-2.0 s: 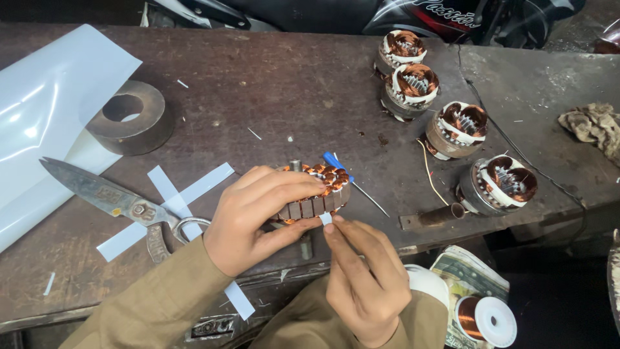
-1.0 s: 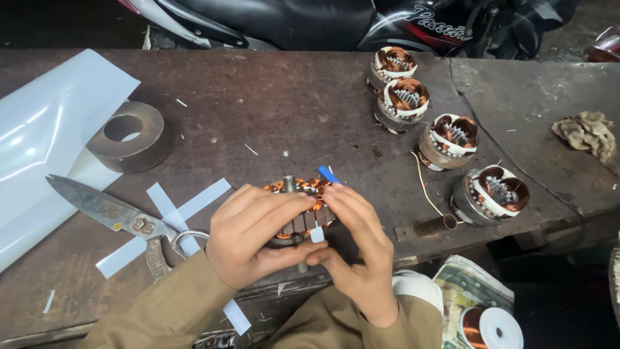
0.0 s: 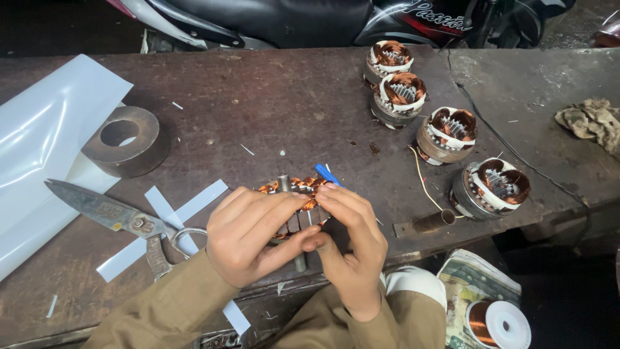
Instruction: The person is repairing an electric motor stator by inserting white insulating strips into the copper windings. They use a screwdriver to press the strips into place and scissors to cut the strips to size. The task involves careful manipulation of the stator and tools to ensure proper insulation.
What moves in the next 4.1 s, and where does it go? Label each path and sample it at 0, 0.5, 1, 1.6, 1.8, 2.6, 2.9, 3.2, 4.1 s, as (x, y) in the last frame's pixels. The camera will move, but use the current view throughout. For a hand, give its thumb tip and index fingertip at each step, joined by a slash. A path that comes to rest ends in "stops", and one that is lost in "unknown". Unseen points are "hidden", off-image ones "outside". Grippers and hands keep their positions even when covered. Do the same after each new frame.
copper-wound stator with metal shaft: (294, 210) (290, 212) (285, 214) (295, 210) (296, 210) (290, 213) (280, 211) (276, 214) (270, 217)
blue-handled screwdriver: (336, 181) (336, 181) (370, 186) (360, 194) (354, 194) (350, 191) (272, 163) (217, 178) (140, 196)
left hand: (313, 236)/(300, 199) (307, 234)/(297, 206) (299, 240)/(284, 210) (301, 233)/(285, 200) (300, 231)/(288, 198) (305, 251)/(284, 203) (301, 234)/(282, 195) (298, 234)/(279, 199) (294, 238)/(269, 206)
right hand: (304, 229)/(323, 196) (341, 202)/(354, 183) (382, 194)/(384, 197) (369, 218)/(422, 185) (367, 216)/(417, 183) (436, 216)/(425, 183) (377, 180)/(373, 161) (349, 214)/(354, 186) (320, 196)/(327, 181)

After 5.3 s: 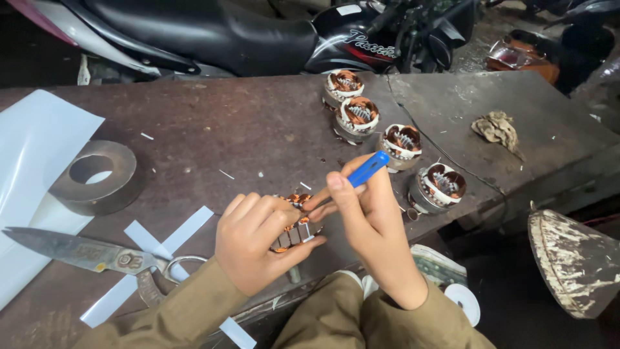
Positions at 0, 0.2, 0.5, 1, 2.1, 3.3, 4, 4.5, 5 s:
copper-wound stator with metal shaft: (291, 226) (296, 225) (303, 223) (304, 225) (307, 224) (311, 224) (310, 225) (308, 224) (302, 221)
blue-handled screwdriver: (343, 188) (406, 193) (347, 231) (348, 236) (348, 227) (351, 229) (346, 231) (402, 227) (394, 268)
left hand: (315, 245)/(297, 223) (313, 246)/(301, 218) (317, 247)/(309, 213) (322, 243)/(308, 219) (320, 242)/(310, 214) (323, 247)/(311, 208) (319, 242)/(314, 213) (310, 249)/(314, 214) (312, 241)/(307, 210)
right hand: (337, 182)/(341, 177) (400, 187)/(388, 181) (318, 250)/(316, 208) (321, 251)/(319, 209) (336, 248)/(317, 209) (331, 241)/(319, 211) (316, 248)/(319, 210) (386, 212)/(369, 205) (405, 280)/(398, 249)

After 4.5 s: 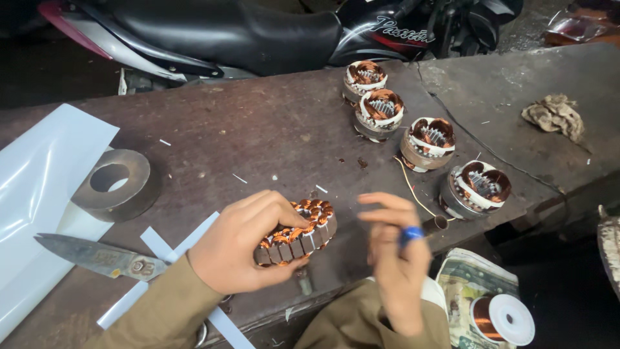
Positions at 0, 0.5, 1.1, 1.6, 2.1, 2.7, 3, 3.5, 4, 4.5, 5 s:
blue-handled screwdriver: (405, 239) (382, 290) (368, 285) (360, 279) (345, 297) (340, 314) (396, 308) (378, 319) (358, 319) (366, 325) (372, 279)
left hand: (299, 262)/(300, 226) (301, 254)/(293, 222) (300, 256)/(292, 222) (301, 258)/(300, 228) (297, 258)/(290, 230) (293, 260)/(284, 228) (284, 270)/(271, 232) (302, 275)/(292, 244) (299, 276)/(287, 247) stops
right hand: (387, 222)/(370, 214) (391, 306)/(391, 268) (366, 297)/(376, 266) (358, 284)/(364, 260) (338, 298)/(345, 281) (332, 303)/(338, 294) (401, 307)/(394, 285) (360, 318)/(366, 299) (357, 322)/(361, 299) (360, 339)/(365, 306) (381, 279)/(375, 261)

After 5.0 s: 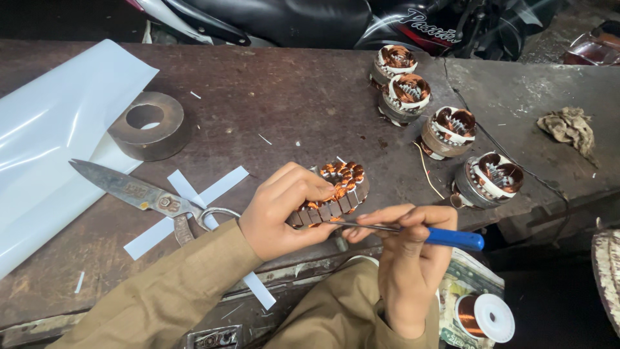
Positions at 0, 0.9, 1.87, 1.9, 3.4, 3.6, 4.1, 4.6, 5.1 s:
blue-handled screwdriver: (407, 232) (407, 220) (406, 213) (405, 213) (388, 253) (391, 248) (396, 252) (425, 235) (401, 256)
right hand: (418, 229)/(408, 218) (427, 215)/(409, 209) (431, 204)/(407, 202) (430, 204)/(406, 202) (372, 253)/(385, 242) (369, 234)/(394, 235) (369, 235)/(403, 242) (399, 224)/(443, 227) (381, 236)/(412, 249)

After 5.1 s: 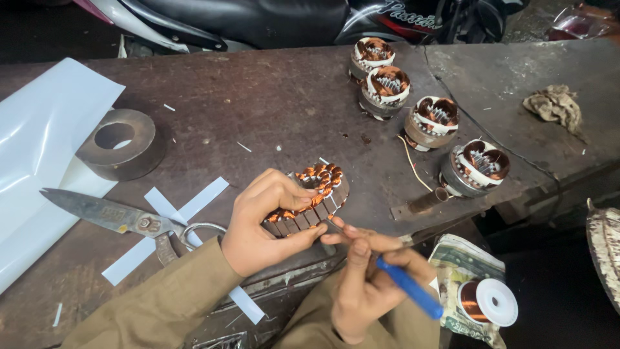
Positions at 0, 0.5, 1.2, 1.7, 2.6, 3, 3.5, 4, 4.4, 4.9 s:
blue-handled screwdriver: (381, 263) (405, 243) (360, 182) stops
large metal scissors: (147, 224) (147, 224) (147, 224) (153, 216) (203, 304) (195, 295) (169, 308) (170, 307) (111, 257) (88, 224)
long white insulating strip: (167, 230) (167, 230) (167, 230) (164, 243) (138, 247) (150, 239) (149, 242) (138, 217) stops
small white insulation piece: hidden hidden hidden hidden hidden hidden hidden (75, 288) (30, 315) (97, 290)
left hand: (318, 233)/(298, 210) (320, 242)/(305, 206) (132, 335)/(98, 281) (94, 327)/(93, 314) (76, 302)/(68, 282) (78, 297)/(71, 275) (81, 295)/(72, 275) (76, 303)/(67, 280) (34, 337)/(23, 320) (96, 311)/(90, 287)
right hand: (359, 243)/(392, 254) (388, 235)/(425, 228) (366, 212)/(368, 208) (193, 278)/(174, 226) outside/(222, 346) outside/(215, 345) outside outside (128, 323)/(140, 310) (120, 297)/(116, 283)

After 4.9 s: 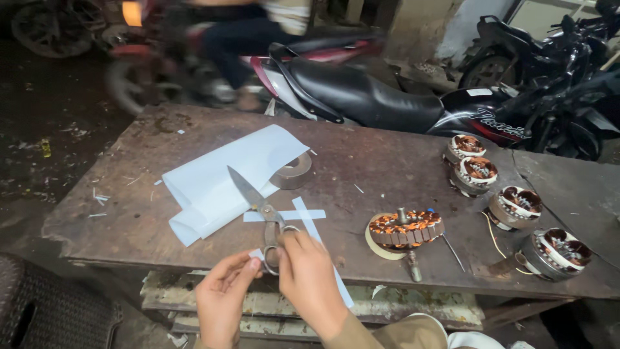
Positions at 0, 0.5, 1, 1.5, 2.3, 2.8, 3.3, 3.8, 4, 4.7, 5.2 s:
copper-wound stator with metal shaft: (406, 229) (406, 229) (406, 229) (406, 229) (406, 229) (406, 229) (406, 229) (406, 229) (406, 229) (404, 235) (402, 242)
small white insulation piece: (257, 255) (310, 299) (320, 322) (325, 330) (329, 320) (369, 304) (382, 311) (375, 310) (376, 312) (444, 255) (425, 249)
left hand: (254, 268)/(252, 252) (301, 308)/(306, 297) (311, 324)/(315, 316) (320, 326)/(320, 319) (328, 317)/(326, 310) (361, 322)/(359, 297) (367, 320)/(369, 308) (361, 316)/(360, 306) (361, 312)/(359, 305) (421, 254)/(420, 225) (411, 252)/(411, 225)
right hand: (280, 258)/(281, 248) (320, 304)/(319, 294) (327, 321)/(321, 314) (331, 322)/(325, 314) (338, 325)/(338, 311) (375, 323)/(378, 303) (390, 317)/(390, 305) (383, 319)/(386, 307) (384, 320)/(386, 299) (449, 265)/(454, 255) (435, 263)/(437, 249)

